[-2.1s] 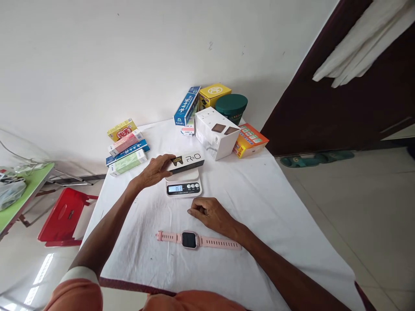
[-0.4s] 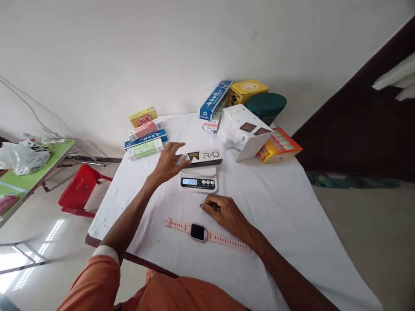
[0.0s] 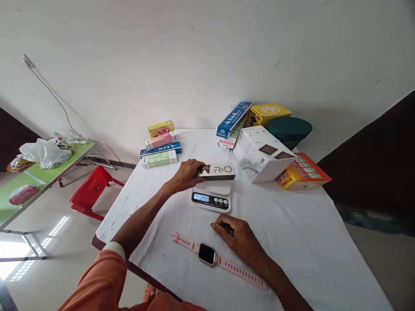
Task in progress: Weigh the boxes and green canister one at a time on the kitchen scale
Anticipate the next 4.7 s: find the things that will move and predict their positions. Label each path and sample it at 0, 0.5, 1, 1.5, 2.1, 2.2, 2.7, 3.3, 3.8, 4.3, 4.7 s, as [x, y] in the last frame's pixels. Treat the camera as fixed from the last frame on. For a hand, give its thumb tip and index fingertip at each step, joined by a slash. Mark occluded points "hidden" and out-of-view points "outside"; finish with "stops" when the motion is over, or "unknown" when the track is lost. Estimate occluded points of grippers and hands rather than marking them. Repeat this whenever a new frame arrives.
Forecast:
white and black R&O box: [211, 171] [162, 145] stops
blue toothpaste box: [234, 118] [234, 118] [234, 118] [238, 111] [203, 157] [210, 165] [215, 170] [211, 171] [211, 171] [213, 170] [162, 155]
left hand: [203, 178]/[204, 166] [159, 151]/[159, 143] [198, 134]/[193, 124] [233, 123]/[229, 116] [191, 167]/[190, 154] [196, 174]/[196, 160] [199, 180]/[200, 161] [167, 172]/[167, 171] [181, 171]/[179, 165] [215, 177]/[214, 166] [168, 161]/[170, 150]

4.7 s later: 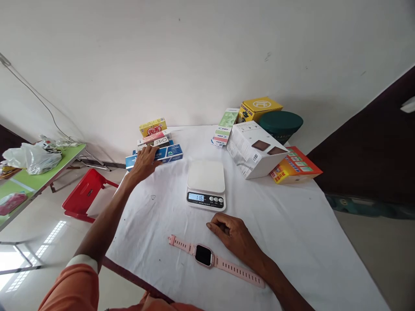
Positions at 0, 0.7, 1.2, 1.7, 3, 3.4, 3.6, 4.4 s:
white Super Meal box: [257, 149] [257, 149] [257, 151] [239, 146] [207, 156] stops
left hand: [161, 162]/[162, 151] [196, 154]/[192, 135] [294, 149]/[261, 117] [257, 136]/[229, 117] [204, 153]/[210, 130] [188, 135]/[178, 121] [155, 160]/[156, 167] [160, 171]/[161, 176]

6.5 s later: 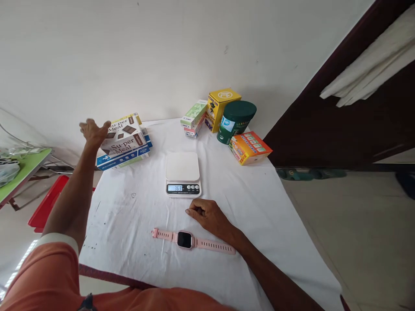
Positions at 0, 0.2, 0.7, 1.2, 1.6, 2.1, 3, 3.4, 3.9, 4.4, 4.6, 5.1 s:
light green and white box: [195, 113] [195, 113] [195, 110] [177, 150] [181, 163] [180, 163] [180, 163] [181, 163] [154, 160] [133, 167] [128, 168] [129, 168]
pink and white box: [194, 125] [194, 125] [194, 125] [194, 125] [194, 125] [194, 125] [194, 125] [194, 125] [194, 125] [194, 125] [194, 125] [197, 117]
left hand: [115, 122]/[104, 118] [162, 109]/[146, 96] [196, 120]/[190, 116] [170, 160]/[166, 149] [175, 173]/[173, 160] [148, 161]/[146, 155] [144, 168]/[144, 166] [180, 173]/[174, 155] [155, 169]/[149, 156] [132, 173]/[130, 164] [147, 165]/[147, 155] [203, 131]/[192, 122]

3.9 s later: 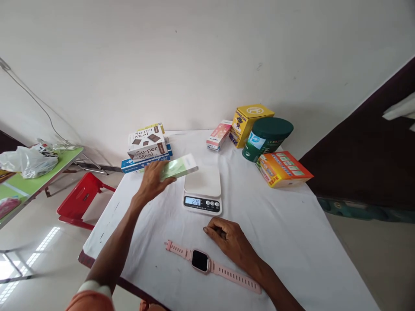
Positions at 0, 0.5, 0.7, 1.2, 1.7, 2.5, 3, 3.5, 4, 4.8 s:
light green and white box: [175, 168] [153, 172] [150, 173] stops
pink and white box: [219, 134] [219, 134] [219, 134] [223, 131] [219, 140] [202, 177] [201, 177] [201, 177] [201, 177] [205, 178]
left hand: [175, 178]/[171, 164] [151, 178]/[151, 169] [167, 172]/[168, 163] [227, 145]/[216, 134] [216, 153]/[209, 145] [192, 188]/[191, 173] [169, 179]/[168, 171] [165, 181]/[165, 179] [166, 182]/[165, 180] [201, 187]/[199, 169]

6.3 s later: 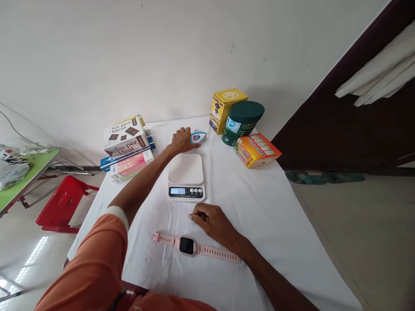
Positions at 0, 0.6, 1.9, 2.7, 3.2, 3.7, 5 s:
small white and blue soap box: [196, 137] [192, 139] [184, 169] [184, 169] [178, 168] [130, 159] [129, 158]
orange box: [257, 149] [257, 149] [257, 149] [257, 149] [257, 149] [257, 149] [262, 157]
left hand: [199, 146]/[190, 134] [191, 149]/[189, 135] [144, 169]/[147, 172] [174, 175]/[168, 160] [178, 177]/[175, 162] [132, 165]/[126, 152] [270, 174]/[256, 142]

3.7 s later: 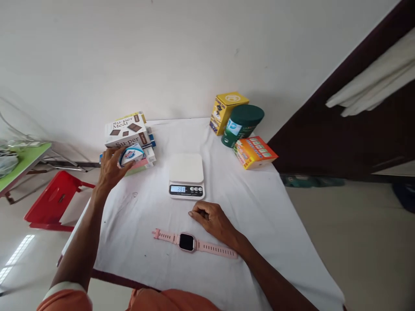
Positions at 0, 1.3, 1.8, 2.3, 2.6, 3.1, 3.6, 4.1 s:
orange box: [255, 152] [260, 158] [243, 163] [182, 157] [185, 160] stops
left hand: [133, 162]/[127, 148] [268, 175]/[256, 144] [248, 181]/[244, 143] [183, 171]/[186, 138] [187, 174]/[190, 143] [190, 177]/[192, 145] [157, 175]/[158, 173] [158, 176]/[159, 175]

